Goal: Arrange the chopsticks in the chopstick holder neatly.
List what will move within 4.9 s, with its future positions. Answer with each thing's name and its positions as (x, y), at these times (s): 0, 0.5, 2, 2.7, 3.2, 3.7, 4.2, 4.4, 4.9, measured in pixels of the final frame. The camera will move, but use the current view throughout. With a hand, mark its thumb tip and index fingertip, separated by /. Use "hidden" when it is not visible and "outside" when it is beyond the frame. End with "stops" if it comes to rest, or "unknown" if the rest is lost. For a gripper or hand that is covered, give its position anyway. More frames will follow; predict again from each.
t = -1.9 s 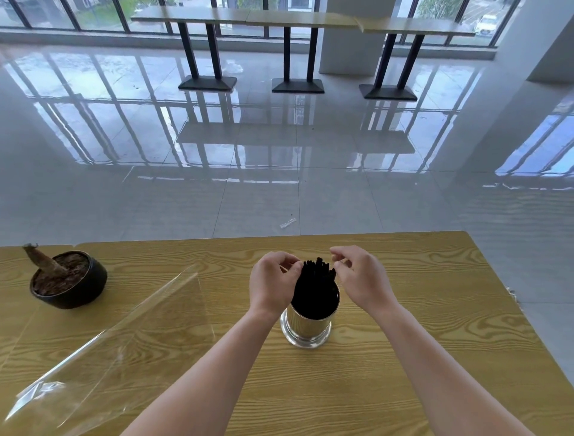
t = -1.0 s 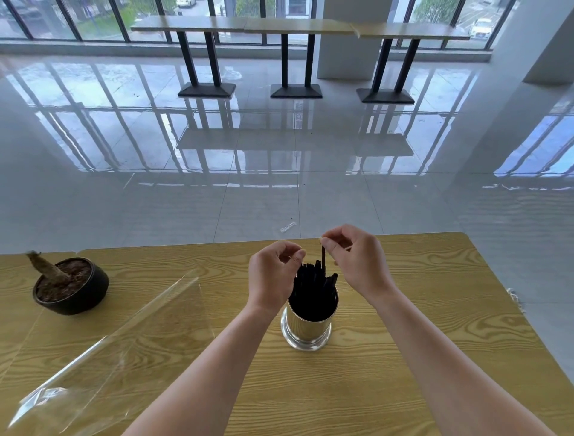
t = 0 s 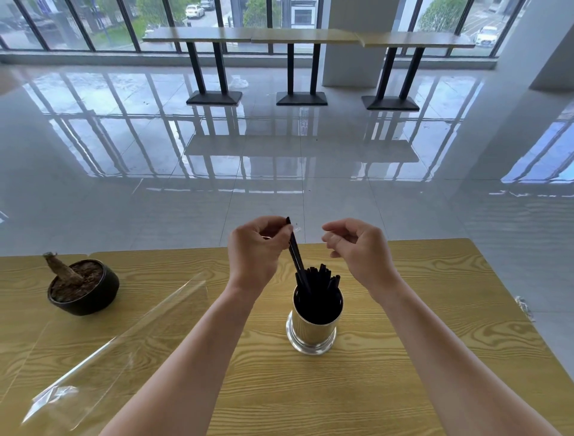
pair of black chopsticks: (299, 261) (272, 231) hidden hidden hidden hidden hidden hidden hidden
black chopstick: hidden hidden hidden hidden hidden (328, 257) (321, 272) hidden hidden
left hand: (291, 227)/(290, 223) (229, 212)/(226, 212) (304, 284)/(307, 276) (305, 283)/(300, 265) (313, 282)/(304, 260) (305, 281)/(300, 259) (300, 283)/(301, 264) (304, 282)/(302, 263) (303, 282)/(307, 267)
right hand: (327, 236)/(323, 229) (326, 259)/(324, 265) (321, 278)/(321, 284) (330, 284)/(331, 266) (325, 264)/(322, 256) (337, 233)/(336, 235) (319, 254)/(316, 256) (327, 255)/(323, 249) (323, 268)/(322, 270)

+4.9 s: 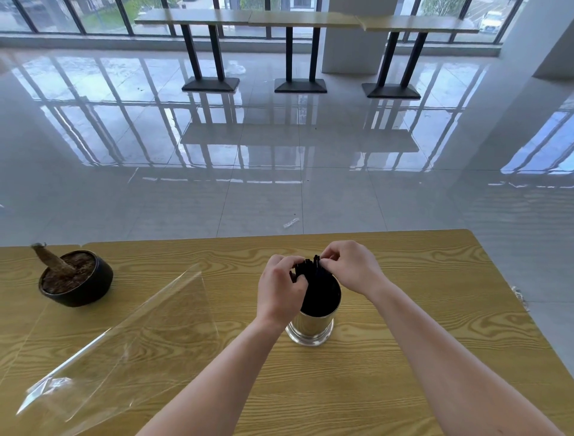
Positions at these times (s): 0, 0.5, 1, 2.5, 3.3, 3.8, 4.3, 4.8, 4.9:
pair of black chopsticks: (317, 264) (316, 264) (338, 235) hidden hidden hidden hidden hidden hidden
left hand: (301, 274)/(304, 258) (301, 274)/(304, 257) (295, 264)/(297, 253) (294, 279)/(284, 268) (308, 275)/(303, 280) (303, 278)/(299, 278) (306, 277)/(303, 275) (299, 279)/(292, 258) (300, 292)/(292, 261)
right hand: (321, 260)/(320, 262) (320, 257)/(314, 252) (359, 194)/(356, 192) (323, 278)/(326, 274) (331, 275)/(339, 268) (319, 272)/(325, 257) (313, 260)/(312, 264) (329, 262)/(319, 251) (342, 266)/(330, 249)

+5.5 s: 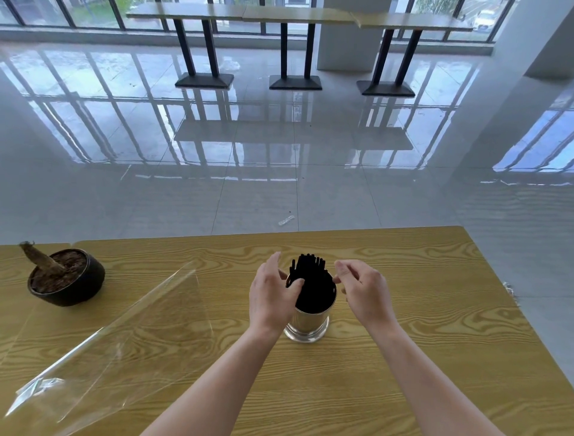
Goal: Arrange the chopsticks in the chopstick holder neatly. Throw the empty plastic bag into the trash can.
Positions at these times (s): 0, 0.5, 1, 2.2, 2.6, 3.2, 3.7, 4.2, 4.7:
left hand: (301, 276)/(278, 251) (293, 269)/(297, 272) (300, 274)/(295, 277) (300, 284)/(290, 259) (298, 285)/(287, 254) (289, 269)/(292, 283) (286, 286)/(288, 268) (302, 283)/(283, 256) (242, 296)/(230, 263)
right hand: (335, 264)/(332, 268) (314, 267)/(322, 260) (321, 268)/(323, 269) (322, 272)/(321, 259) (303, 273)/(300, 244) (300, 255)/(297, 261) (332, 269)/(337, 257) (312, 273)/(326, 255) (301, 262)/(307, 240)

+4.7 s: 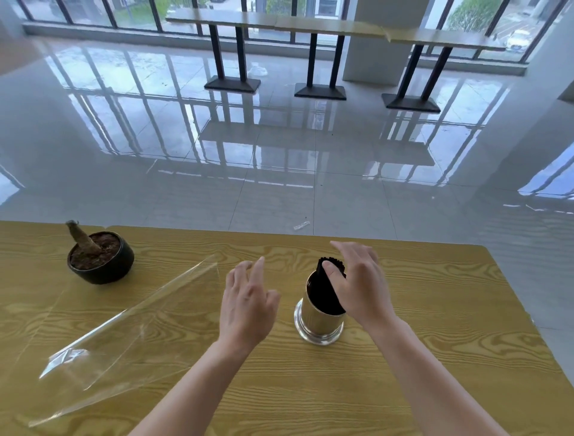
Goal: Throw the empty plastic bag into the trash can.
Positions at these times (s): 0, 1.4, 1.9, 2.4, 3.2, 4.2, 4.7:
clear plastic bag: (142, 342) (132, 342) (69, 303) (24, 360) outside outside outside
left hand: (268, 290)/(258, 257) (70, 363)/(60, 369) (56, 343)/(63, 336) (9, 376)/(0, 375) outside outside outside
right hand: (327, 263)/(335, 242) (201, 309)/(205, 314) (73, 348)/(83, 344) (63, 334)/(78, 321) outside outside outside

